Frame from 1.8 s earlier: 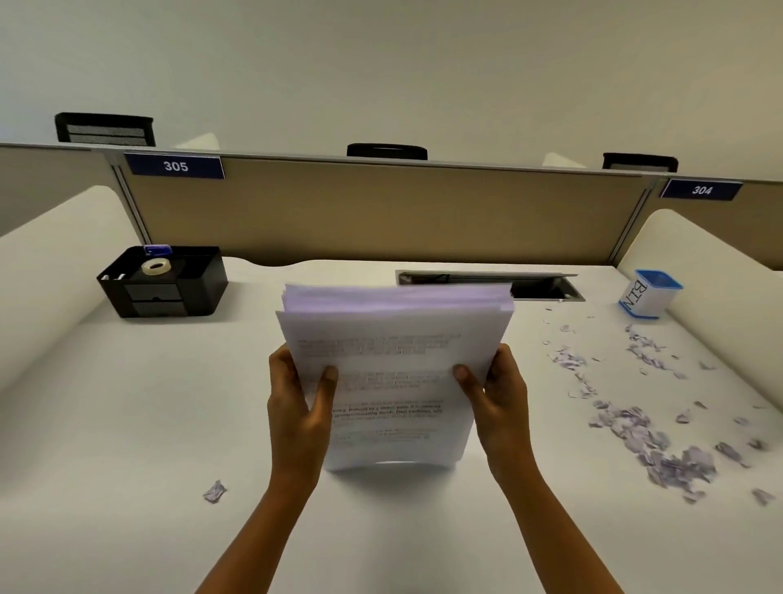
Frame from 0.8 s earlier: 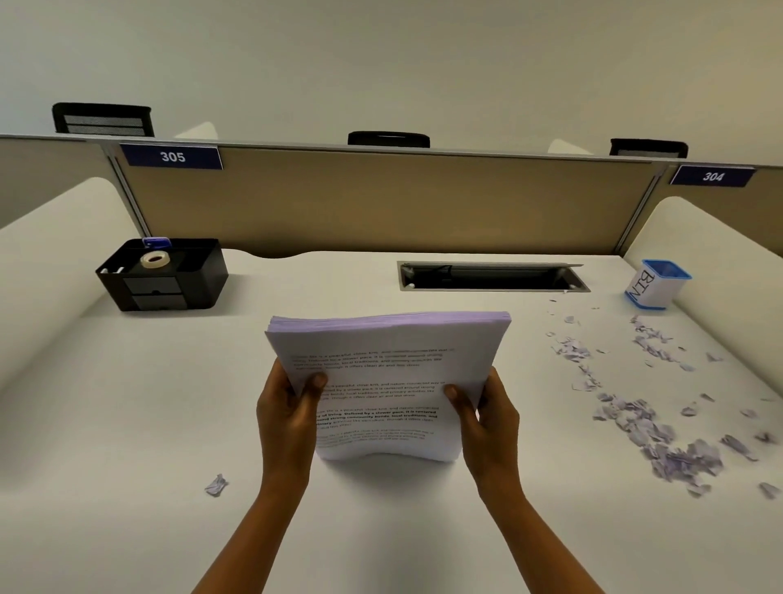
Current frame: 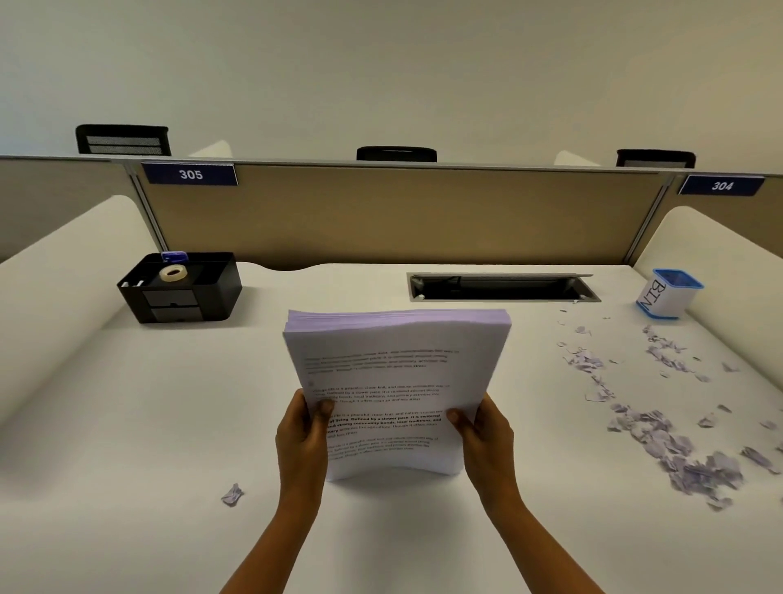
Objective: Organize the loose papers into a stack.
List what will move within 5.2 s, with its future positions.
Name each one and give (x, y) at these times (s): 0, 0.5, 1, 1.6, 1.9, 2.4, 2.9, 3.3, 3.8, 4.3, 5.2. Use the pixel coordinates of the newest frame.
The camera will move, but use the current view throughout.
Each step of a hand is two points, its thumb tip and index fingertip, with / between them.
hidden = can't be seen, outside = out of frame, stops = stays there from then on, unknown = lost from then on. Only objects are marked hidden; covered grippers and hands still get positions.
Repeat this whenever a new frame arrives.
stack of printed papers: (396, 392) (382, 372) (396, 369) (414, 396) (415, 399) (413, 404) (408, 386) (418, 367) (413, 365) (410, 388) (411, 387)
left hand: (327, 402)/(334, 395) (315, 332)/(251, 289) (337, 345)/(335, 336) (325, 389)/(322, 383) (318, 399)/(321, 392) (312, 395)/(318, 391) (318, 378)/(259, 351) (383, 336)/(386, 325) (342, 343)/(350, 342) (346, 372)/(348, 360) (337, 359)/(297, 319)
right hand: (453, 410)/(452, 389) (467, 364)/(459, 365) (467, 340)/(485, 313) (505, 393)/(505, 387) (506, 401)/(505, 391) (510, 394)/(508, 385) (504, 353)/(500, 353) (447, 292)/(443, 287) (479, 336)/(498, 319) (470, 373)/(469, 370) (481, 380)/(473, 373)

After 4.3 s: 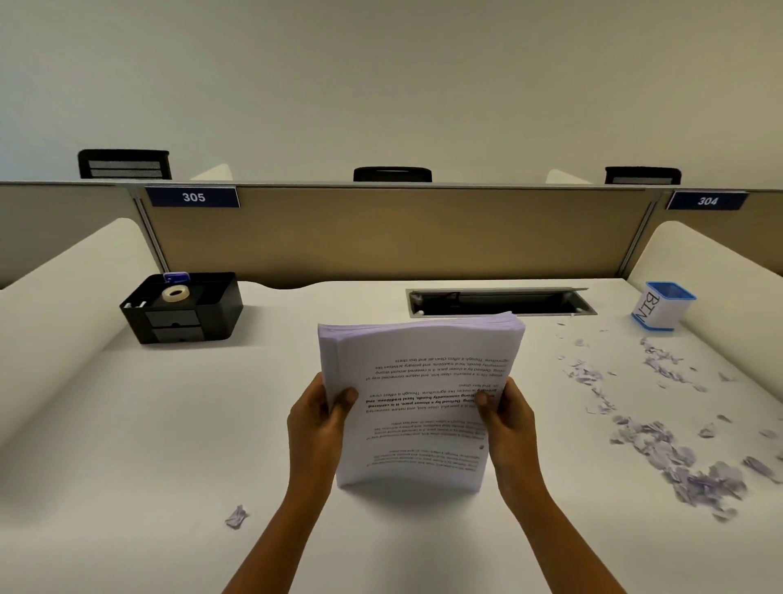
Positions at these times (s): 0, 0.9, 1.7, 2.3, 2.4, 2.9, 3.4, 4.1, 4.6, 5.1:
stack of printed papers: (416, 404) (417, 402) (408, 400) (412, 429) (410, 436) (409, 436) (410, 436) (397, 421) (375, 379) (368, 362)
left hand: (352, 389)/(354, 378) (345, 377)/(304, 338) (317, 348)/(322, 346) (317, 412)/(319, 408) (318, 422)/(317, 419) (311, 415)/(313, 414) (317, 441)/(315, 436) (310, 437)/(308, 426) (337, 428)/(326, 424) (335, 415)/(325, 414)
right hand: (474, 388)/(472, 385) (484, 394)/(477, 387) (500, 349)/(547, 317) (503, 410)/(509, 406) (500, 419)/(505, 417) (506, 409)/(511, 406) (505, 424)/(503, 422) (483, 356)/(485, 346) (458, 397)/(452, 390) (425, 395)/(420, 381)

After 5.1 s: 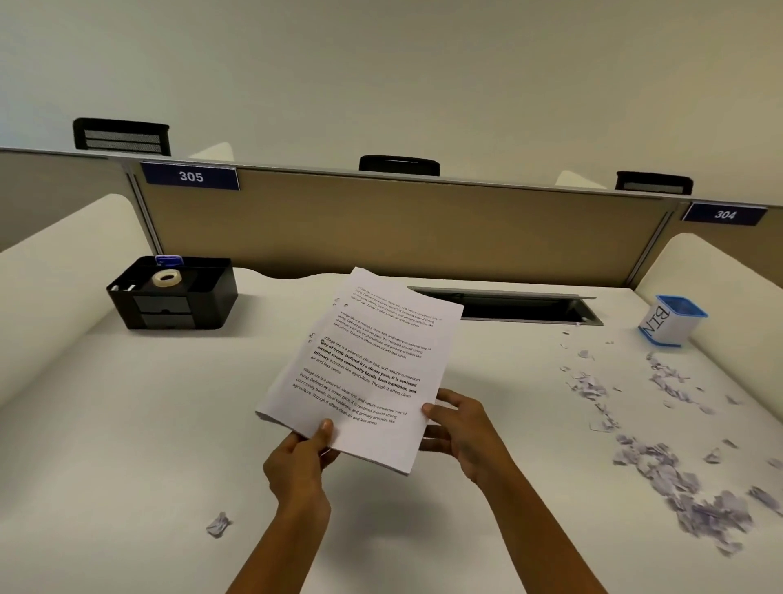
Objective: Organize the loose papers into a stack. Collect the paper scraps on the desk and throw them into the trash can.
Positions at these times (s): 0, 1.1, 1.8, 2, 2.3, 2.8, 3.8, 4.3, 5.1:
stack of printed papers: (367, 367) (329, 311) (325, 318) stops
crumpled paper scrap: (219, 525) hidden hidden hidden hidden (213, 523) (328, 503) (454, 485) (625, 473)
tiny paper scrap: (278, 550) (278, 550) (278, 550) (278, 550) (278, 550) (278, 550) (454, 503) (582, 487) hidden
left hand: (329, 423)/(318, 420) (305, 404)/(285, 383) (303, 406)/(286, 382) (304, 407)/(286, 385) (281, 415)/(278, 401) (214, 524)/(214, 498) (340, 504)/(346, 503) (471, 488)/(478, 488) (649, 472)/(645, 448)
right hand: (426, 406)/(422, 391) (371, 321)/(368, 314) (363, 321)/(372, 314) (367, 326)/(378, 315) (378, 349)/(378, 343) (334, 484)/(315, 476) (460, 510)/(456, 507) (591, 491)/(587, 489) (705, 465)/(696, 438)

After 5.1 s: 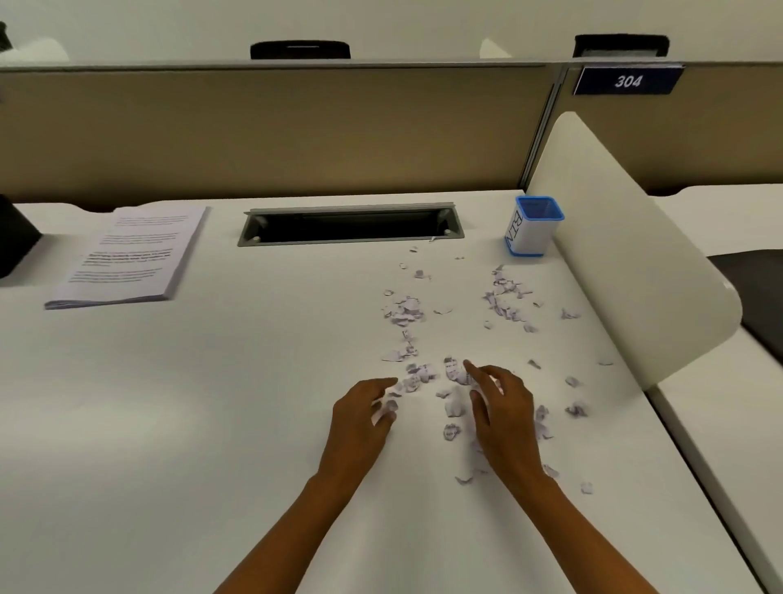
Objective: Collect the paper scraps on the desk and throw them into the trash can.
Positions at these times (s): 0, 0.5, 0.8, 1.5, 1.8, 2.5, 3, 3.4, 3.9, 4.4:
pinch of paper scraps: hidden hidden hidden (505, 380) (520, 242) (534, 205) (538, 213) stops
left hand: (395, 406)/(397, 382) (361, 407)/(345, 372) (369, 403)/(348, 375) stops
right hand: (475, 392)/(473, 365) (476, 431)/(487, 384) (510, 461)/(494, 400) (514, 363)/(504, 358) (520, 235)/(518, 232) (536, 195)/(535, 187) (460, 217)/(451, 212) (405, 253)/(405, 240) (411, 334)/(395, 310) (448, 328)/(443, 335)

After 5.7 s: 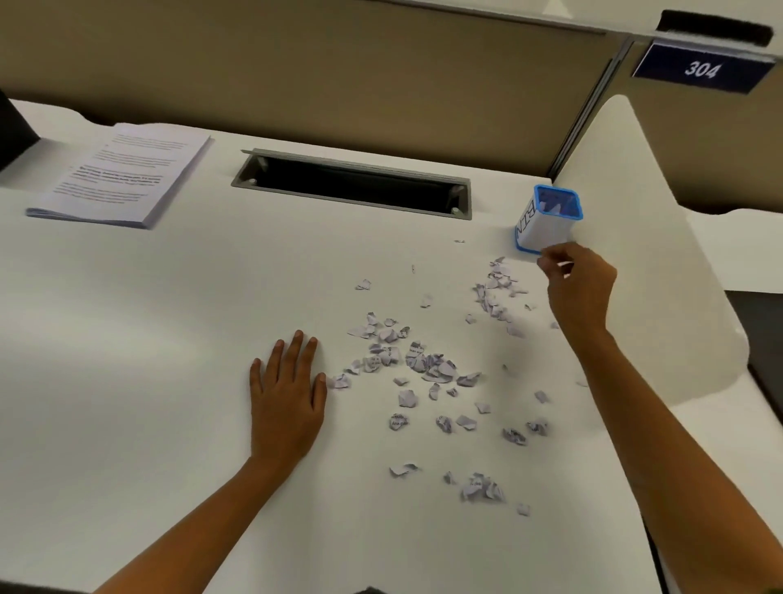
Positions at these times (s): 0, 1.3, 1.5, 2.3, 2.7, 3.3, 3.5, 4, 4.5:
handful of paper scraps: (382, 333) (382, 333) (382, 333) (387, 342) (390, 359) (390, 344) (427, 291) (552, 167) (552, 205)
handful of paper scraps: (432, 365) (432, 365) (432, 365) (469, 396) (438, 377) (502, 349) (537, 287) (579, 182) (563, 209)
left hand: (319, 376)/(309, 344) (414, 448)/(423, 409) (425, 475)/(441, 443) (431, 394)/(433, 336) (404, 393)/(410, 358) (396, 335)/(406, 331) (439, 281)/(446, 278) (557, 175)/(557, 167) (541, 173)/(549, 168)
right hand: (545, 266)/(547, 261) (417, 501)/(424, 437) (430, 507)/(437, 463) (480, 398)/(473, 375) (419, 454)/(432, 386) (502, 356)/(499, 340) (538, 287)/(537, 273) (571, 177)/(574, 173) (594, 182)/(588, 176)

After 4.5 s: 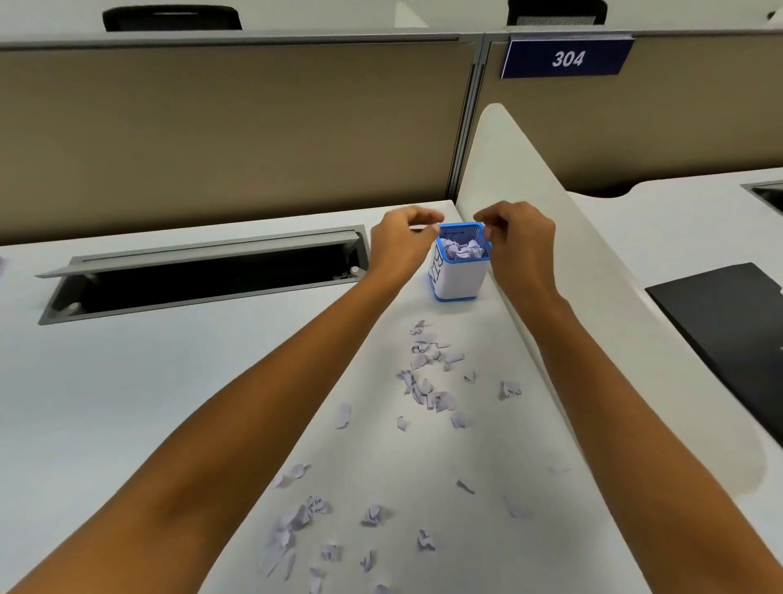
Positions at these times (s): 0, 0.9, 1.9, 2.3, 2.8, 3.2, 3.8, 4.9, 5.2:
small bunch of paper scraps: (289, 529) (289, 529) (307, 531) (310, 555) (413, 346) (458, 211) (458, 240) stops
small bunch of paper scraps: (427, 371) (413, 389) (434, 521) (445, 593) (495, 358) (490, 216) (466, 243) stops
left hand: (432, 223)/(440, 213) (376, 399)/(387, 376) outside/(315, 521) (302, 580)/(308, 559) (420, 355)/(424, 343) (463, 209)/(459, 202) (375, 281)/(382, 273) (361, 466)/(325, 408) (350, 437)/(358, 396)
right hand: (496, 221)/(487, 213) (406, 368)/(404, 332) outside/(448, 585) outside (502, 360)/(488, 350) (490, 208)/(487, 203) (503, 231)/(487, 224) (453, 377)/(447, 347) (390, 444)/(363, 421)

